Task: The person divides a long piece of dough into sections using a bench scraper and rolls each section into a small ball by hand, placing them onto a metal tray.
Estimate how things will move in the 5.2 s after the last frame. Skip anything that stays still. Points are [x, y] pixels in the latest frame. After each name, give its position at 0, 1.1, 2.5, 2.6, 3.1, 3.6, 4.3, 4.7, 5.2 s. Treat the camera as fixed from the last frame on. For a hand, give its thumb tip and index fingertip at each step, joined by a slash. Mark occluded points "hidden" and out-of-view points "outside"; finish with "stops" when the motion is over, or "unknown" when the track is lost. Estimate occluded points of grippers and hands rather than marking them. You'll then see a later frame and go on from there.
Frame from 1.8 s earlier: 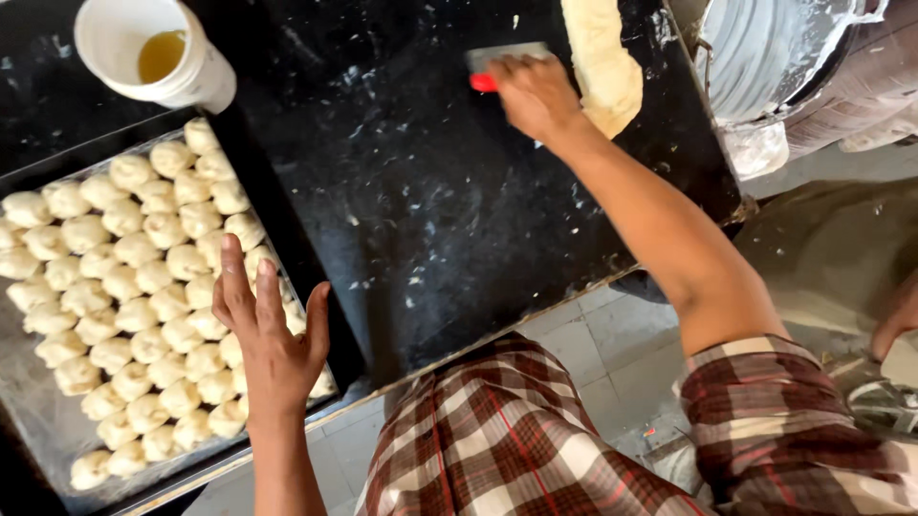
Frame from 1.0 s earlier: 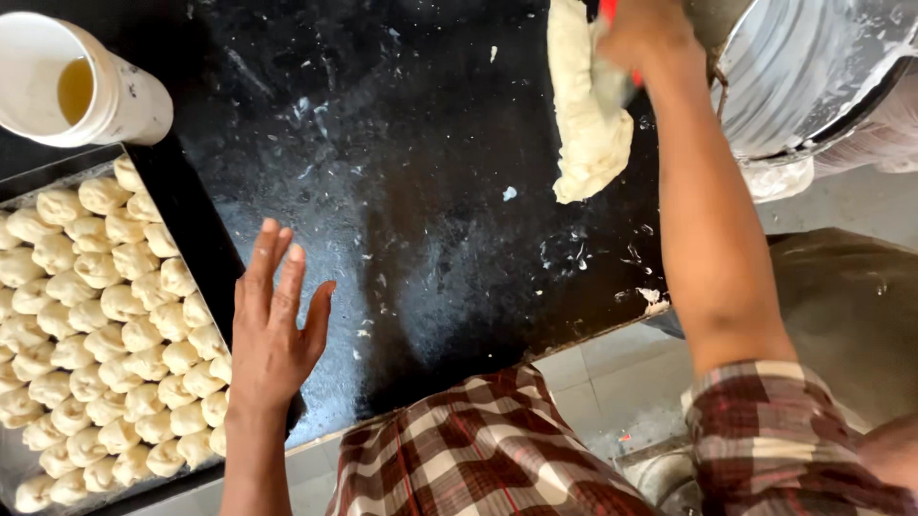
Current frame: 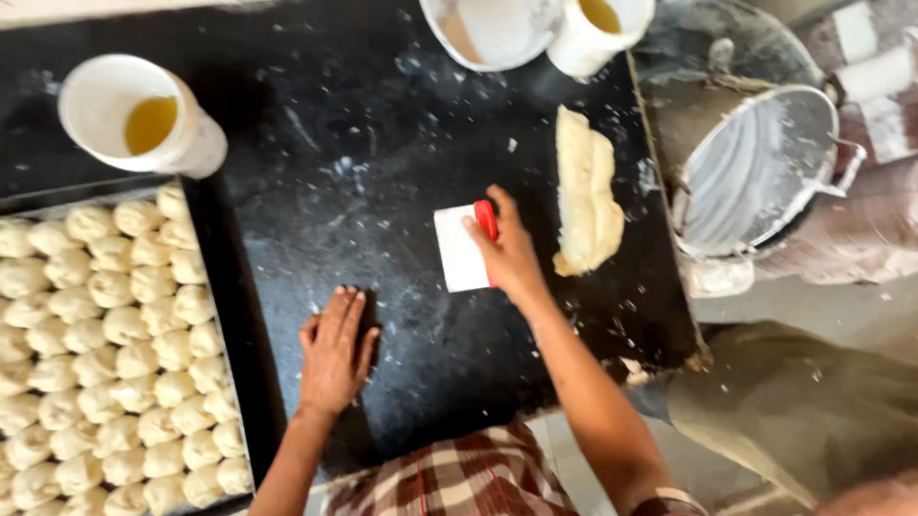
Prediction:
red-handled metal bench scraper: [466, 245] [443, 222] [360, 294] [379, 272] [435, 240] [504, 234] [590, 218] [382, 184] [382, 184]
long dough strip: [575, 193] [488, 288] [449, 301] [449, 301] [449, 301] [449, 301] hidden hidden hidden
small dough piece: hidden hidden [319, 366] [318, 367] [333, 347] [340, 316] [336, 320] [301, 394] [257, 459]
left hand: [374, 330]/[358, 292] [426, 336]/[428, 307] [345, 351]/[336, 335] [345, 350]/[336, 332] [358, 340]/[339, 310] [349, 329]/[321, 278] [328, 320]/[322, 290] [314, 346]/[322, 320] [300, 376]/[316, 342]
right hand: [477, 216]/[501, 187] [532, 292]/[517, 272] [348, 282]/[362, 254] [375, 265]/[391, 242] [430, 254]/[446, 230] [503, 221]/[520, 206] [584, 192]/[600, 181] [445, 252]/[482, 190] [325, 398]/[304, 383]

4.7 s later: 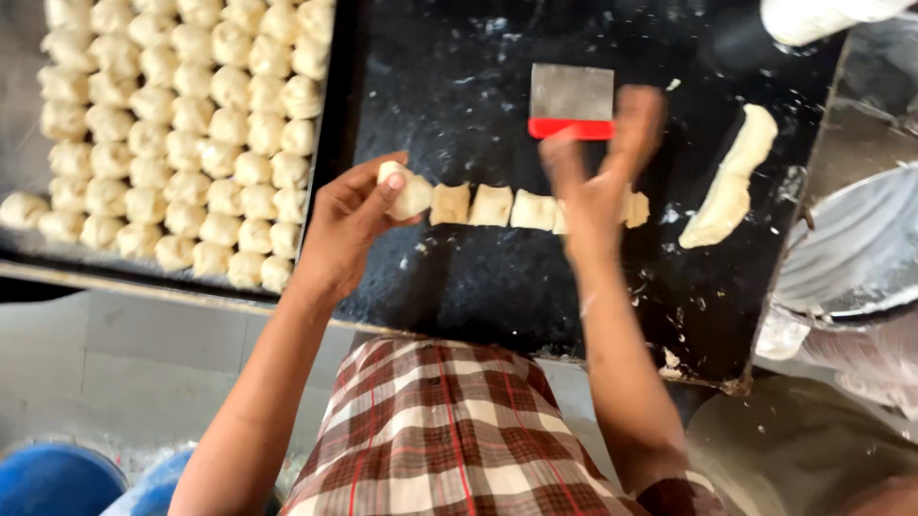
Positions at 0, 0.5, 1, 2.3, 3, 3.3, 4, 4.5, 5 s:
small dough piece: [406, 192] [379, 210] [253, 237] outside outside outside outside stops
small dough piece: [450, 204] [450, 204] [450, 204] [450, 204] [450, 204] [450, 204] [292, 179] [398, 175] [383, 183]
small dough piece: [633, 209] [633, 209] [633, 209] [633, 209] [633, 209] [633, 209] [612, 190] [567, 164] [567, 164]
left hand: [403, 186]/[414, 171] [381, 207]/[404, 186] [293, 242]/[290, 204] [31, 244]/[35, 193] outside [85, 165]/[75, 145] [283, 199]/[297, 167] [385, 189]/[396, 164] [363, 209]/[364, 134]
right hand: [552, 160]/[614, 119] [396, 234]/[387, 209] [309, 238]/[287, 216] [75, 232]/[48, 195] [40, 193]/[25, 167] [355, 218]/[361, 194] [566, 210]/[580, 175] [413, 198]/[415, 152] [375, 207]/[377, 156]

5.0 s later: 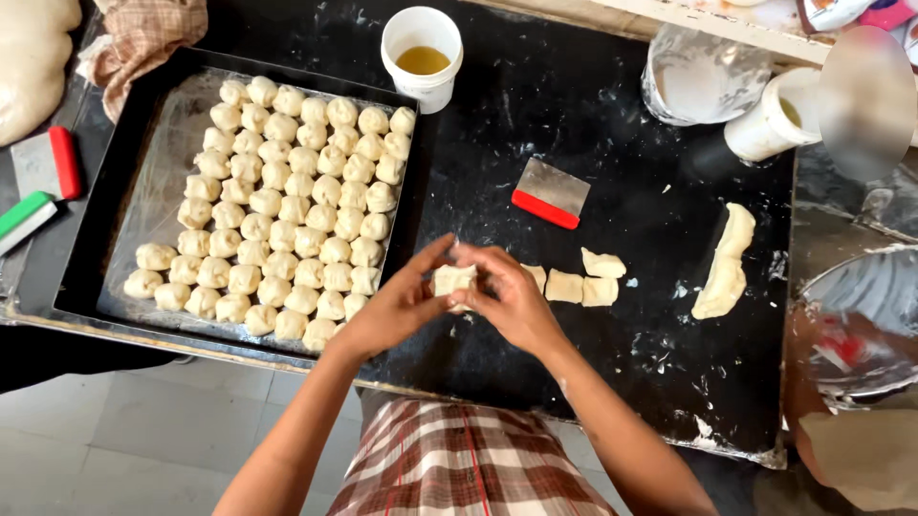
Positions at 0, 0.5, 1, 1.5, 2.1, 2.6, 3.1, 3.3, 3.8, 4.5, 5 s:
small dough piece: [455, 284] [422, 278] [343, 261] [287, 267] [145, 268] [159, 260] [170, 254] stops
small dough piece: [532, 280] [532, 280] [532, 280] [532, 280] [532, 280] [532, 280] [426, 271] [398, 261] [444, 293] [490, 380] [401, 283]
left hand: [447, 304]/[449, 247] [411, 295]/[427, 268] [346, 270]/[343, 249] [283, 279]/[286, 246] [67, 293]/[75, 246] [199, 249]/[156, 204] [415, 270]/[419, 244] [397, 271]/[400, 240] [435, 296]/[442, 260] [444, 279]/[443, 260] [397, 297]/[392, 263]
right hand: [457, 302]/[462, 263] [436, 277]/[433, 250] [427, 302]/[433, 262] [308, 305]/[280, 295] [185, 283]/[166, 242] [375, 299]/[357, 277] [452, 292]/[463, 247] [478, 287]/[470, 260] [456, 303]/[454, 288] [485, 384]/[486, 362] [418, 328]/[404, 307]

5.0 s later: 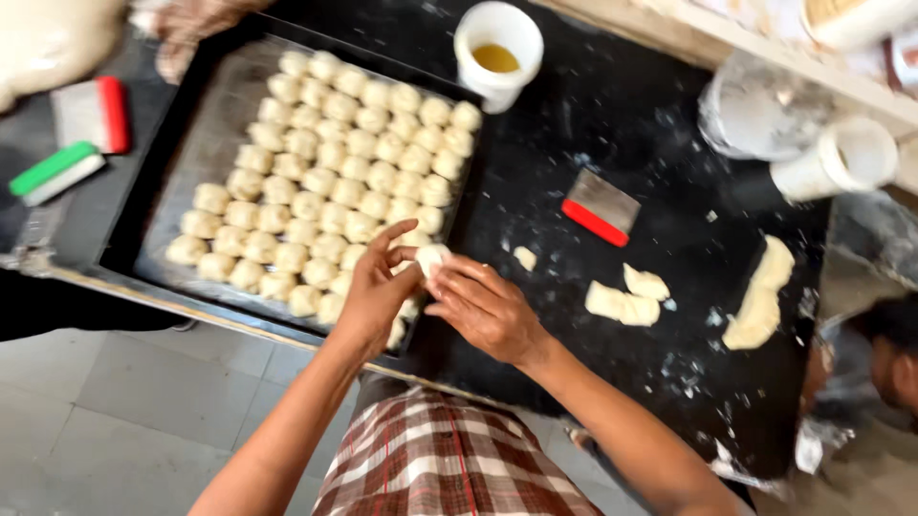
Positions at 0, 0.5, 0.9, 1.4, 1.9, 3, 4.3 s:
small dough piece: [433, 261] [276, 272] [140, 114] hidden hidden [206, 173] [206, 173]
small dough piece: [605, 301] [605, 301] [605, 301] [605, 301] [525, 246] [445, 252] [102, 241]
left hand: [424, 274]/[422, 240] [300, 278]/[300, 238] [16, 233]/[41, 189] [259, 165]/[258, 145] [433, 256]/[452, 230] [425, 267]/[437, 230] [26, 268]/[17, 242]
right hand: [442, 307]/[433, 284] [280, 267]/[268, 223] [180, 126]/[156, 107] [456, 263]/[457, 248] [528, 268]/[532, 246] [451, 283]/[451, 263] [90, 215]/[74, 199]

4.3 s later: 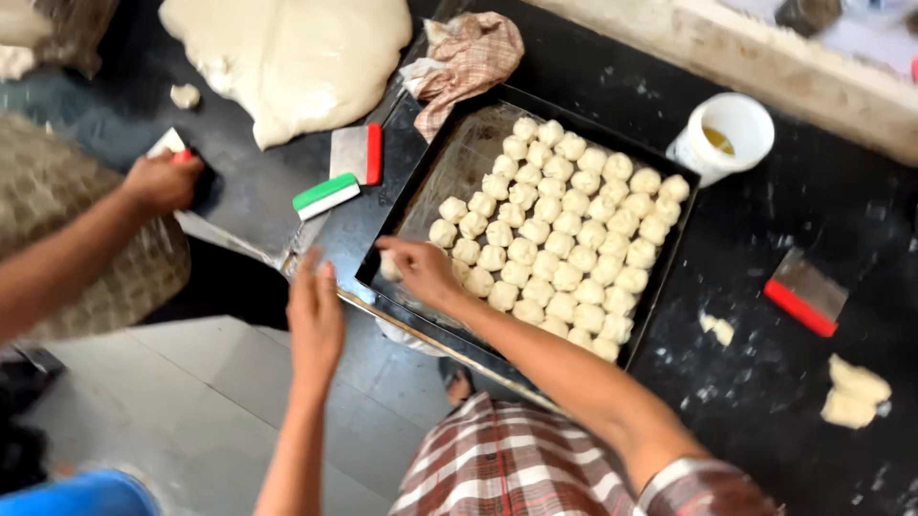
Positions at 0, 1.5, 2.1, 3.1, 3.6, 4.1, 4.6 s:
small dough piece: [848, 409] [768, 374] [753, 348] [572, 308] [549, 297] [401, 273] hidden
left hand: [341, 276]/[327, 252] [713, 393]/[715, 340] [701, 364]/[723, 345] [563, 318]/[568, 294] [541, 301]/[557, 276] [399, 277]/[405, 235] [418, 268]/[409, 225]
right hand: [389, 242]/[379, 228] [714, 371]/[723, 345] [725, 353]/[722, 326] [580, 350]/[578, 337] [569, 347]/[580, 322] [427, 318]/[418, 284] [630, 328]/[623, 314]

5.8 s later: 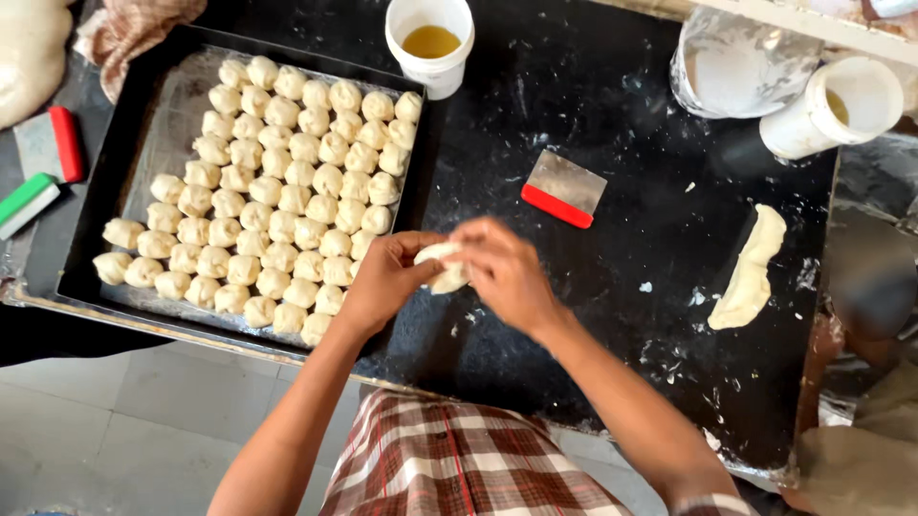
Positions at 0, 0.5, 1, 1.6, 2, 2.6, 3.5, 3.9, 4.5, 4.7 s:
shorter dough strip: [750, 268] [750, 268] [750, 268] [750, 268] [750, 268] [750, 268] [583, 276] [563, 273] [573, 283] [545, 283]
small dough piece: [443, 265] [452, 261] [389, 272] [190, 274] outside [83, 205] [252, 225] stops
left hand: [443, 265]/[452, 241] [454, 295]/[464, 262] [397, 268]/[408, 257] [236, 280]/[251, 240] outside [221, 227]/[187, 177] [516, 304]/[506, 251] [542, 280]/[552, 255] [494, 309]/[496, 268] [492, 308]/[494, 272]
right hand: [462, 265]/[444, 256] [466, 271]/[467, 236] [428, 290]/[432, 253] [248, 262]/[251, 225] [102, 208]/[75, 188] [672, 306]/[647, 280] [560, 320]/[565, 285] [589, 292]/[580, 253] [494, 333]/[521, 275] [561, 254]/[564, 207]

